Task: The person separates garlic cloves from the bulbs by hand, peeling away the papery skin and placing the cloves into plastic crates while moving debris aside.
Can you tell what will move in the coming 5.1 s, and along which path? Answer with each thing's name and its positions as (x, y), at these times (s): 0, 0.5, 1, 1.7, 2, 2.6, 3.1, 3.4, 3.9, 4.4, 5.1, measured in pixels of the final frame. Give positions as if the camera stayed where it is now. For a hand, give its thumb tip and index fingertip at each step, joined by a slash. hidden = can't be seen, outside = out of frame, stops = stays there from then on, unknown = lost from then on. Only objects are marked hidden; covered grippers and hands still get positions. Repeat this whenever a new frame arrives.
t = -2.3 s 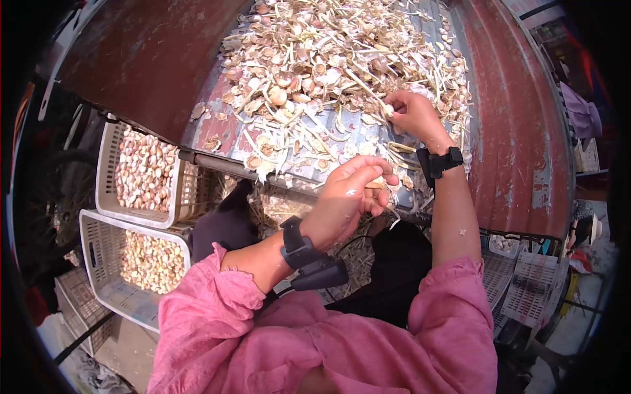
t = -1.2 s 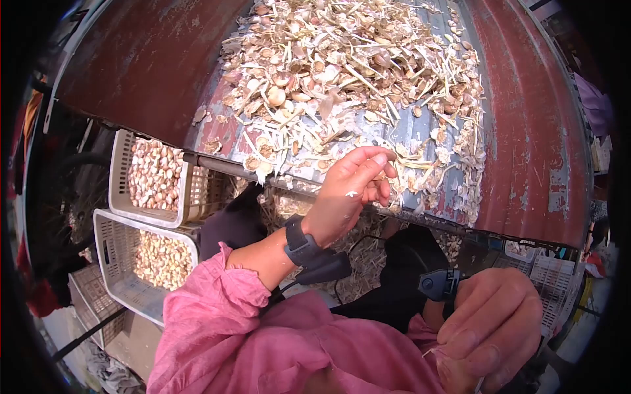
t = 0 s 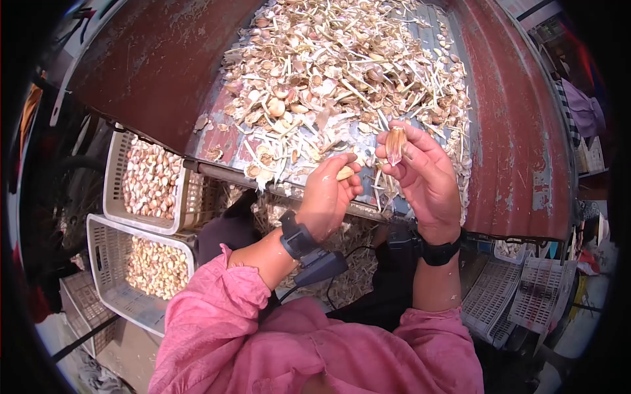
pale yellow peeled garlic clove: (345, 173) (315, 166) (272, 168) (342, 187) hidden hidden hidden hidden (364, 201) (357, 211) (342, 200)
pink-skinned garlic clove: (395, 145) (302, 159) hidden hidden hidden hidden hidden hidden hidden hidden hidden
white papery garlic husk: hidden hidden (332, 136) (375, 181) (342, 271) hidden hidden hidden hidden hidden hidden
small brownish garlic piece: hidden hidden hidden hidden hidden hidden (392, 136) (381, 166) (402, 176) (383, 185) hidden
left hand: (342, 156)/(351, 156) (295, 139)/(328, 136) (270, 137)/(275, 135) (369, 187)/(372, 173) (343, 162)/(351, 159) (334, 151)/(339, 153) (347, 156)/(353, 160) (372, 173)/(374, 172) (382, 176)/(386, 175) (376, 177)/(384, 188) (363, 169)/(372, 170)
right hand: (404, 151)/(384, 127) (314, 173)/(317, 127) (347, 136)/(346, 126) (379, 190)/(366, 182) (361, 253)/(354, 246) (399, 163)/(395, 152) (393, 143)/(393, 139) (384, 174)/(381, 165) (412, 165)/(405, 169) (397, 188)/(396, 179) (493, 256)/(494, 256)

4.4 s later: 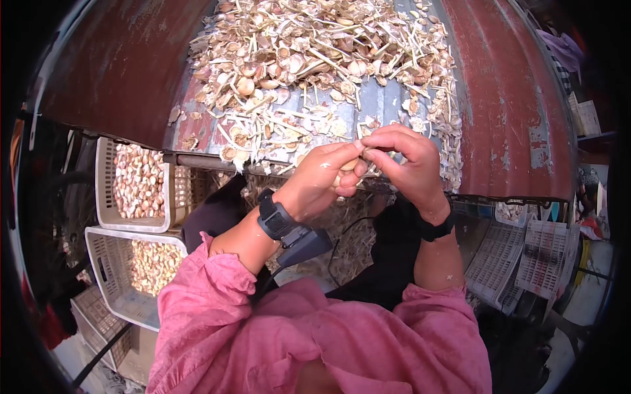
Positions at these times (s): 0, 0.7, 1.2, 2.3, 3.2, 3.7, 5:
pale yellow peeled garlic clove: (337, 180) (320, 171) hidden (326, 144) (327, 154) (324, 162) hidden
tan garlic piece: hidden hidden hidden (361, 140) (401, 130) (403, 116) hidden
left hand: (353, 142)/(364, 153) (338, 135)/(350, 136) (320, 125)/(334, 127) (353, 139)/(352, 137) (357, 157)/(360, 153) (336, 123)/(338, 127) (392, 191)/(403, 191)
right hand: (377, 151)/(374, 141) (494, 220)/(495, 220) (426, 142)/(418, 138) (366, 148)/(359, 127) (396, 137)/(388, 124) (406, 108)/(398, 101) (408, 118)/(394, 131)

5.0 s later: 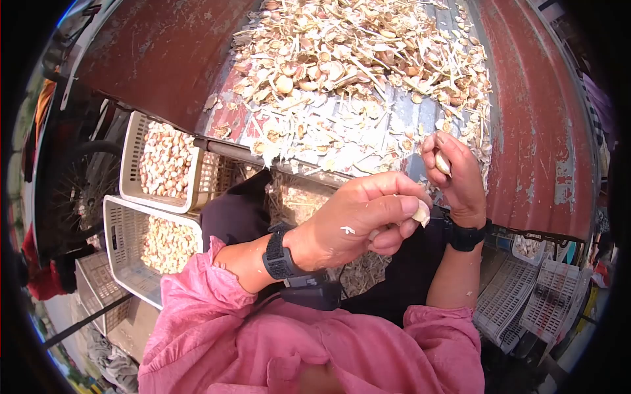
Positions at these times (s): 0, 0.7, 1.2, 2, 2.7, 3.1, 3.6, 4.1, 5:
tan-skinned garlic clove: (443, 164) (408, 135) (394, 139) (386, 141) (388, 165) (362, 139) (388, 163) (390, 171) hidden
right hand: (439, 137)/(424, 148) (415, 131)/(404, 115) (401, 135)/(391, 122) (393, 149)/(391, 128) (396, 170)/(391, 163) (419, 155)/(401, 146) (423, 143)/(407, 131) (400, 151)/(397, 152) (377, 155)/(368, 139)

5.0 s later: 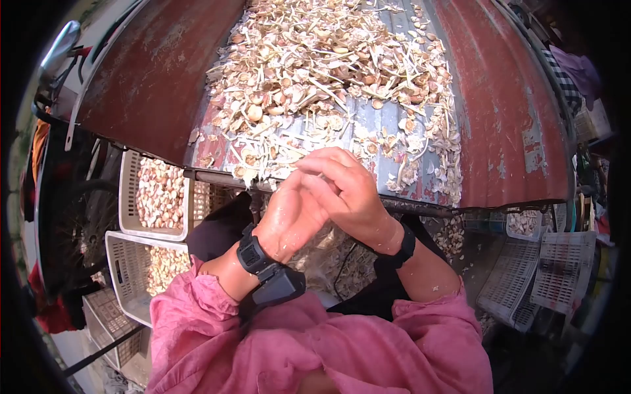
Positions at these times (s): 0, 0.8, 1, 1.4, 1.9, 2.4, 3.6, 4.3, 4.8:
white garlic clove: hidden (369, 128) (399, 212) (365, 178) (340, 154) (332, 153) hidden (336, 149) (326, 149)
small yellowish garlic clove: hidden hidden hidden hidden hidden (395, 119) (372, 134) (360, 145) (371, 146)
left hand: (305, 166)/(325, 164) (337, 143)/(350, 144) (343, 143)/(355, 146) (354, 150)/(364, 153) (332, 135)/(361, 142) (330, 137)/(342, 140) (348, 139)/(356, 141) (352, 143)/(357, 141) (337, 133)/(351, 133)
right hand: (330, 161)/(320, 149) (380, 124)/(368, 123) (419, 202)/(390, 178) (457, 351)/(439, 283) (362, 157)/(364, 139) (406, 126)/(404, 119) (379, 140)/(374, 123) (374, 125)/(364, 126) (349, 138)/(348, 124)

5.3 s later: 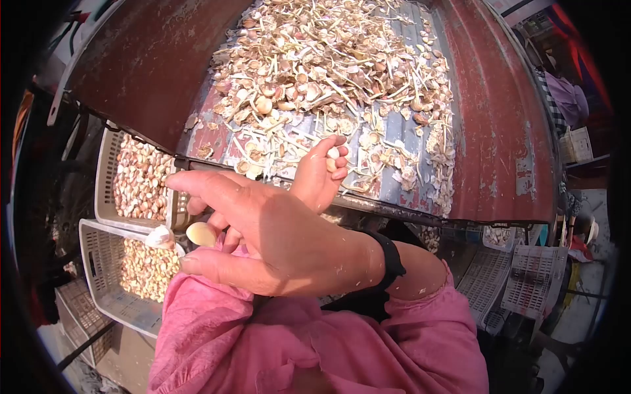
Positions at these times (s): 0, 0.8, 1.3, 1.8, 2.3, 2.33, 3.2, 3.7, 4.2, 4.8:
white garlic clove: (333, 153) (344, 154) (351, 155) (350, 152) (349, 151) (351, 152) (354, 155) (356, 157) (347, 150) (357, 164)
purple-skinned garlic clove: hidden (373, 142) (370, 150) (374, 147) (371, 147) (375, 149) (370, 154) (376, 158) (363, 145) hidden
left hand: (337, 141)/(344, 141) (355, 139)/(365, 145) (370, 155)/(372, 147) (365, 150)/(371, 143) (367, 150)/(370, 146) (369, 151)/(371, 148) (371, 156)/(371, 146) (375, 159)/(374, 149) (363, 146)/(363, 145) (357, 149)/(367, 147)
right hand: (216, 217)/(206, 166) (381, 148)/(378, 130) (383, 147)/(380, 144) (391, 139)/(383, 141) (407, 135)/(386, 141) (403, 137)/(383, 142) (380, 150)/(371, 154) (386, 156)/(378, 157) (380, 146)/(371, 161) (398, 141)/(392, 131)

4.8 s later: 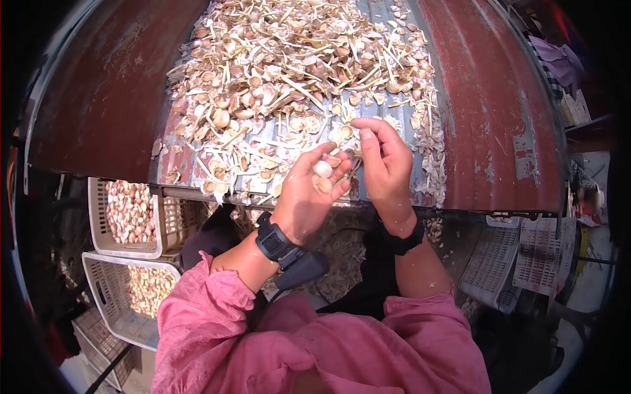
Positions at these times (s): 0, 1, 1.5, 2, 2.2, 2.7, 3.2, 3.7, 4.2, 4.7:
white garlic clove: (322, 168) hidden hidden hidden hidden (320, 178) (329, 180) (301, 164) (301, 171) (143, 239)
large cream garlic clove: hidden (340, 149) (340, 153) (333, 148) (337, 152) (341, 165) (339, 164) (313, 153) (311, 160) (142, 228)
round white garlic clove: hidden hidden hidden hidden hidden hidden hidden (403, 85) (378, 123) (366, 135)
left hand: (319, 151)/(332, 147) (330, 148)/(336, 144) (339, 160)/(339, 142) (323, 147)/(337, 147) (327, 152)/(340, 152) (346, 175)/(351, 170) (332, 161)/(345, 155) (299, 139)/(315, 141) (301, 145)/(315, 152) (125, 226)/(139, 217)
right hand: (363, 136)/(356, 125) (347, 154)/(340, 135) (354, 153)/(347, 151) (372, 158)/(353, 138) (366, 161)/(353, 134) (348, 164)/(351, 162) (376, 128)/(369, 125) (405, 90)/(406, 80) (378, 136)/(382, 113) (375, 140)/(365, 117)

